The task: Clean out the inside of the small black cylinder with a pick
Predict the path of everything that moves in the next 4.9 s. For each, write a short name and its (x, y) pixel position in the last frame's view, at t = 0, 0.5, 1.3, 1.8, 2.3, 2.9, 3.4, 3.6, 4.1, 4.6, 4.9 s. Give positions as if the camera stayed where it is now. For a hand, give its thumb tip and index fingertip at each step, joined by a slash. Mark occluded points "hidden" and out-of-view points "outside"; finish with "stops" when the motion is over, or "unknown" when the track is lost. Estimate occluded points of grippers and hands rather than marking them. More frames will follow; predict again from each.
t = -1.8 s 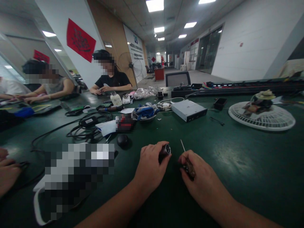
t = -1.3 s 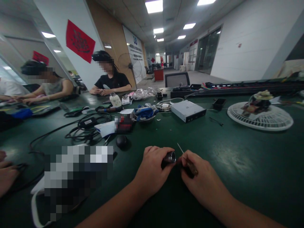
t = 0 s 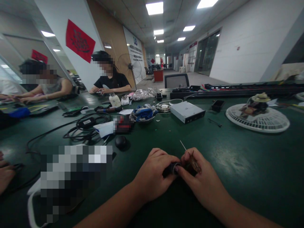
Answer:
small black cylinder with metal rim: (171, 169) (162, 154) (163, 158) (163, 158) (163, 158) (166, 162) (164, 161) (165, 161) (163, 155) (168, 166) (169, 168)
thin metal pick with amber handle: (190, 157) (191, 154) (190, 163) (190, 165) (189, 166) (191, 165) (190, 165) (191, 164) (188, 167) (187, 157) (187, 157)
small round insert with metal pins: (170, 161) (165, 154) (167, 156) (167, 157) (167, 158) hidden hidden hidden (166, 154) stops
left hand: (176, 172)/(181, 166) (165, 157)/(166, 151) (166, 160)/(166, 155) (166, 161)/(166, 156) (166, 161)/(166, 156) (170, 165)/(169, 158) (168, 164)/(167, 157) (168, 163)/(168, 158) (165, 159)/(166, 153) (171, 170)/(175, 164) (170, 171)/(176, 167)
right hand: (179, 167)/(183, 163) (196, 153)/(183, 152) (188, 157)/(180, 168) (187, 159)/(180, 173) (185, 159)/(178, 173) (188, 156)/(182, 170) (186, 155)/(179, 167) (186, 155)/(179, 167) (179, 164)/(177, 175) (177, 166)/(180, 166) (177, 170)/(180, 165)

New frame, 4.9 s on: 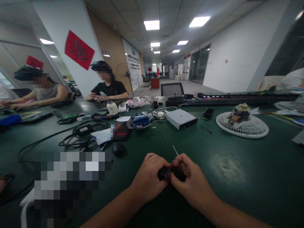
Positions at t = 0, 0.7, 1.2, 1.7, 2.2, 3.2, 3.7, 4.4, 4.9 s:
small black cylinder with metal rim: (165, 173) (160, 164) (159, 163) (160, 164) (160, 164) stops
thin metal pick with amber handle: (181, 161) (187, 160) (185, 168) (184, 170) (183, 168) (184, 165) stops
left hand: (166, 176)/(171, 172) (164, 167)/(165, 161) (162, 166)/(163, 160) (162, 167)/(164, 161) (162, 167)/(163, 160) (163, 166)/(164, 159) (163, 166)/(163, 159) (162, 166)/(165, 160) (158, 164)/(165, 155)
right hand: (172, 175)/(174, 170) (187, 155)/(177, 157) (180, 161)/(175, 173) (178, 163)/(175, 175) (177, 164)/(174, 174) (180, 161)/(175, 169) stops

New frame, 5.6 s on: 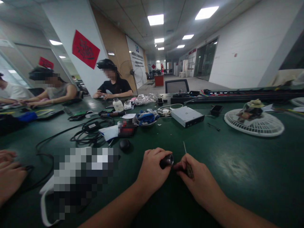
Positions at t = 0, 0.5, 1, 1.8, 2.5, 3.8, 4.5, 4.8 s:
small black cylinder with metal rim: (167, 161) (171, 168) (172, 169) (169, 163) (171, 167) (172, 175) (163, 158) (164, 159)
thin metal pick with amber handle: (188, 161) (195, 157) (196, 155) (195, 156) (193, 155) (189, 157) (191, 164) (191, 166)
small round insert with metal pins: (176, 167) (177, 167) (178, 167) (175, 163) (176, 167) hidden (167, 157) (168, 158)
left hand: (168, 164)/(173, 155) (176, 173)/(180, 164) (176, 173)/(182, 164) (172, 165)/(176, 158) (174, 169)/(181, 163) (177, 173)/(184, 171) (166, 160)/(168, 154) (167, 161)/(169, 155)
right hand: (181, 172)/(183, 171) (180, 167)/(190, 164) (180, 167)/(190, 163) (179, 165)/(189, 162) (179, 168)/(186, 161) (179, 172)/(183, 164) (195, 159)/(185, 166) (190, 160)/(182, 166)

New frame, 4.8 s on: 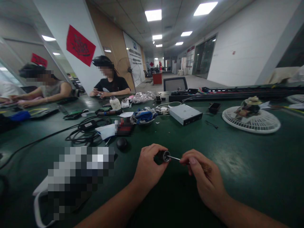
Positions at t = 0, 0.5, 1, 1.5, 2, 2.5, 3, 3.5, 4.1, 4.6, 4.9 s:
right hand: (189, 158)/(180, 164) (186, 157)/(180, 165) (186, 158)/(179, 165) (186, 157)/(179, 168) (185, 159)/(177, 166) (189, 156)/(181, 170) (189, 160)/(181, 170) (188, 160)/(180, 172) (185, 163)/(176, 171) (187, 156)/(178, 164) (186, 159)/(176, 166)

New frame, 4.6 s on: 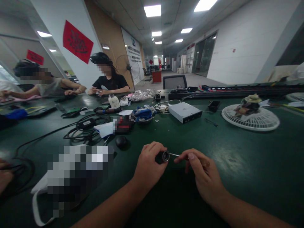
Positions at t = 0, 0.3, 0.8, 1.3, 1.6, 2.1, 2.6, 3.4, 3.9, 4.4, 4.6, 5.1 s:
small black cylinder with metal rim: (162, 157) (161, 157) (161, 157) (163, 157) (162, 157) (161, 156) (161, 156) (162, 156) (162, 158) (159, 151) (159, 150) (166, 156)
thin metal pick with amber handle: (190, 158) (189, 161) (188, 165) (190, 165) (189, 162) (187, 162) (186, 164) (185, 160) (186, 163) (185, 156) (179, 160) (196, 149)
small round insert with metal pins: (166, 156) (165, 156) (165, 157) (166, 157) (166, 157) (165, 156) (165, 156) (166, 156) (169, 160) (173, 165) (172, 166) (177, 154)
left hand: (164, 157)/(167, 154) (164, 157)/(165, 155) (163, 157)/(165, 155) (163, 157)/(165, 157) (163, 158)/(166, 156) (162, 157)/(164, 156) (162, 158)/(165, 155) (163, 159)/(167, 153) (164, 159)/(168, 154) (161, 152)/(164, 146) (162, 152)/(164, 144) (170, 160)/(171, 149)
right hand: (187, 154)/(178, 162) (186, 157)/(176, 164) (184, 160)/(176, 167) (185, 158)/(178, 171) (185, 156)/(178, 166) (184, 158)/(175, 166) (182, 156)/(174, 166) (180, 156)/(174, 163) (182, 154)/(175, 165) (177, 162)/(175, 163) (176, 172)/(175, 171) (180, 159)/(190, 156)

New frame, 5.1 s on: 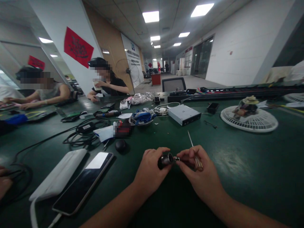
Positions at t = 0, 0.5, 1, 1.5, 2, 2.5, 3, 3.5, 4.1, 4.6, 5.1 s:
small black cylinder with metal rim: (166, 160) (168, 168) (168, 164) (161, 156) (163, 160) (162, 161) (161, 158) (163, 160) (169, 167) (169, 170) (162, 158)
thin metal pick with amber handle: (195, 153) (192, 155) (194, 153) (189, 168) (189, 168) (186, 171) (190, 162) (184, 159) (187, 157) (185, 157) (188, 158)
small round insert with metal pins: (177, 158) (174, 168) (173, 164) (165, 155) (168, 160) (167, 160) (180, 174) (179, 168) (175, 165) (173, 171) (166, 157)
left hand: (170, 164)/(170, 152) (171, 171)/(169, 165) (169, 166)/(172, 160) (162, 160)/(165, 152) (164, 162)/(168, 157) (160, 162)/(167, 157) (158, 161)/(165, 154) (161, 164)/(168, 157) (170, 171)/(176, 164) (168, 173)/(179, 167) (163, 163)/(168, 156)
right hand: (179, 163)/(190, 160) (178, 166)/(187, 162) (184, 157)/(183, 155) (188, 161)/(180, 174) (184, 160)/(179, 174) (178, 167)/(178, 178) (181, 161)/(178, 167) (180, 170)/(177, 165) (178, 167)/(180, 164) (175, 169)/(179, 163) (186, 156)/(181, 159)

